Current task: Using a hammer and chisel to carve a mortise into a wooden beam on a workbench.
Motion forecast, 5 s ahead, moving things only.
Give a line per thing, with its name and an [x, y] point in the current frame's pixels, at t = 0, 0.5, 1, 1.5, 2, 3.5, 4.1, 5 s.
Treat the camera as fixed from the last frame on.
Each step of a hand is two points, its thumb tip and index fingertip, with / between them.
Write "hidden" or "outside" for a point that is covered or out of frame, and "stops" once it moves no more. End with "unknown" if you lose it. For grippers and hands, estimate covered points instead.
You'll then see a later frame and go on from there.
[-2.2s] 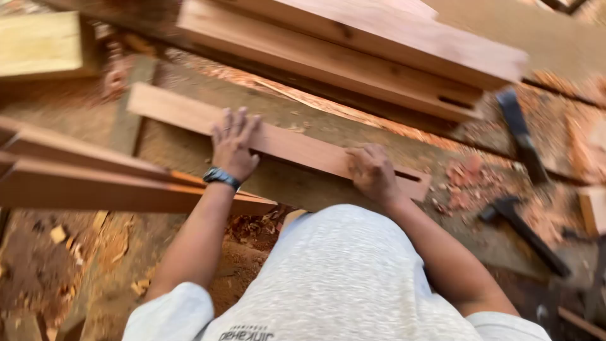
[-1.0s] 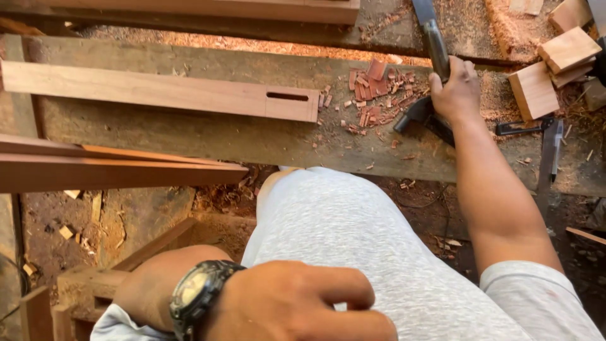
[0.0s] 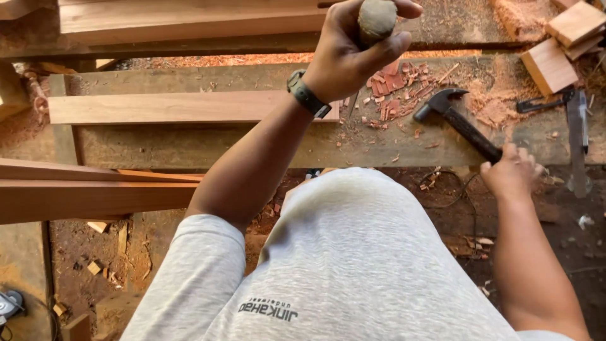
wide chisel with dark handle: [371, 33] [328, 70] [314, 88] [323, 97] [327, 98] [338, 95] [349, 91] [347, 91]
black claw hammer: [464, 128] [436, 154] [435, 151] [434, 150] [434, 150] [535, 136] [512, 112] [502, 99]
left hand: [409, 34]/[414, 18] [393, 73]/[390, 75] [381, 78]/[356, 88] [387, 85]/[356, 94] [389, 88]/[363, 93] [392, 83]/[363, 90] [390, 86]/[377, 59] [383, 91]/[368, 79]
right hand: [487, 163]/[505, 152] [417, 198]/[422, 196] [419, 197]/[423, 193] [419, 197]/[422, 192] [420, 198]/[423, 193] [478, 155]/[485, 158] [476, 164]/[483, 159] [471, 170]/[485, 170]

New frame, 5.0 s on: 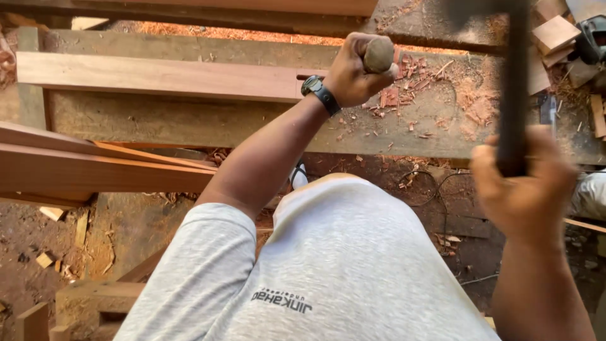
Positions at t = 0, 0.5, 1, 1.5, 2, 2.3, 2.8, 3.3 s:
wide chisel with dark handle: [370, 63] [369, 68] [363, 72] [360, 72] [364, 69] [366, 70] [363, 73] [336, 34]
black claw hammer: [513, 81] [442, 91] [425, 96] [419, 97] [432, 96] [513, 95] [439, 97] [478, 117]
left hand: [397, 70]/[383, 59] [394, 73]/[380, 59] [387, 78]/[386, 66] [381, 81]/[372, 59] [385, 78]/[373, 50] [385, 80]/[371, 57] [383, 80]/[371, 71] [376, 54]/[354, 27]
right hand: [483, 145]/[496, 145] [455, 161]/[469, 150] [440, 164]/[452, 133] [438, 161]/[446, 148] [448, 165]/[460, 143] [479, 146]/[490, 145] [448, 160]/[459, 154] [451, 174]/[460, 177]

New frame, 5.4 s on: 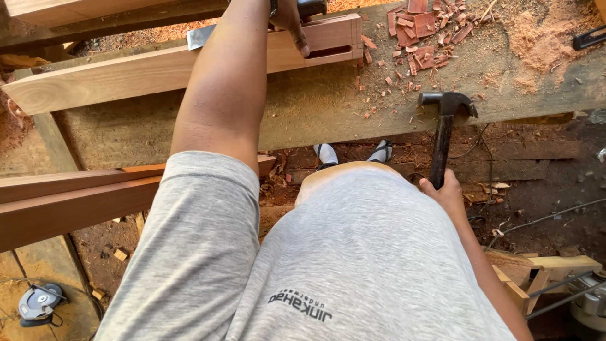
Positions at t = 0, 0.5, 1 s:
wooden beam with mortise slot: hidden [182, 62] [176, 75]
black claw hammer: [443, 138] [460, 104] [463, 86]
right hand: [425, 180]/[435, 180] [480, 136]/[495, 121] [495, 99]/[505, 78]

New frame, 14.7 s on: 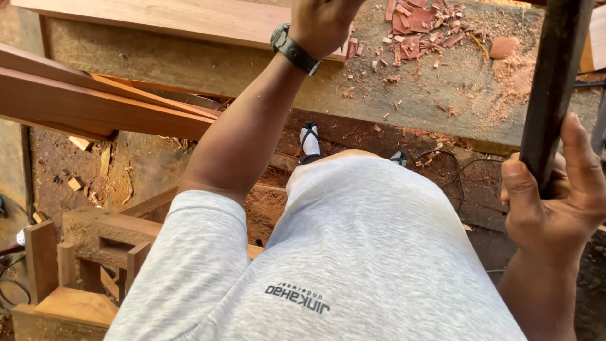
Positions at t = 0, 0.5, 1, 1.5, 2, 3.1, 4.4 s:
wide chisel with dark handle: hidden hidden [343, 14] [330, 14] [326, 15] [330, 17] [354, 3]
black claw hammer: [557, 71] [530, 86] [528, 73] [421, 47] [416, 45] [419, 39] outside
right hand: [510, 163]/[573, 121] [502, 165]/[552, 127] [509, 148]/[567, 97] [464, 136]/[482, 76] [459, 132]/[472, 68] [457, 132]/[474, 68] [470, 81]/outside

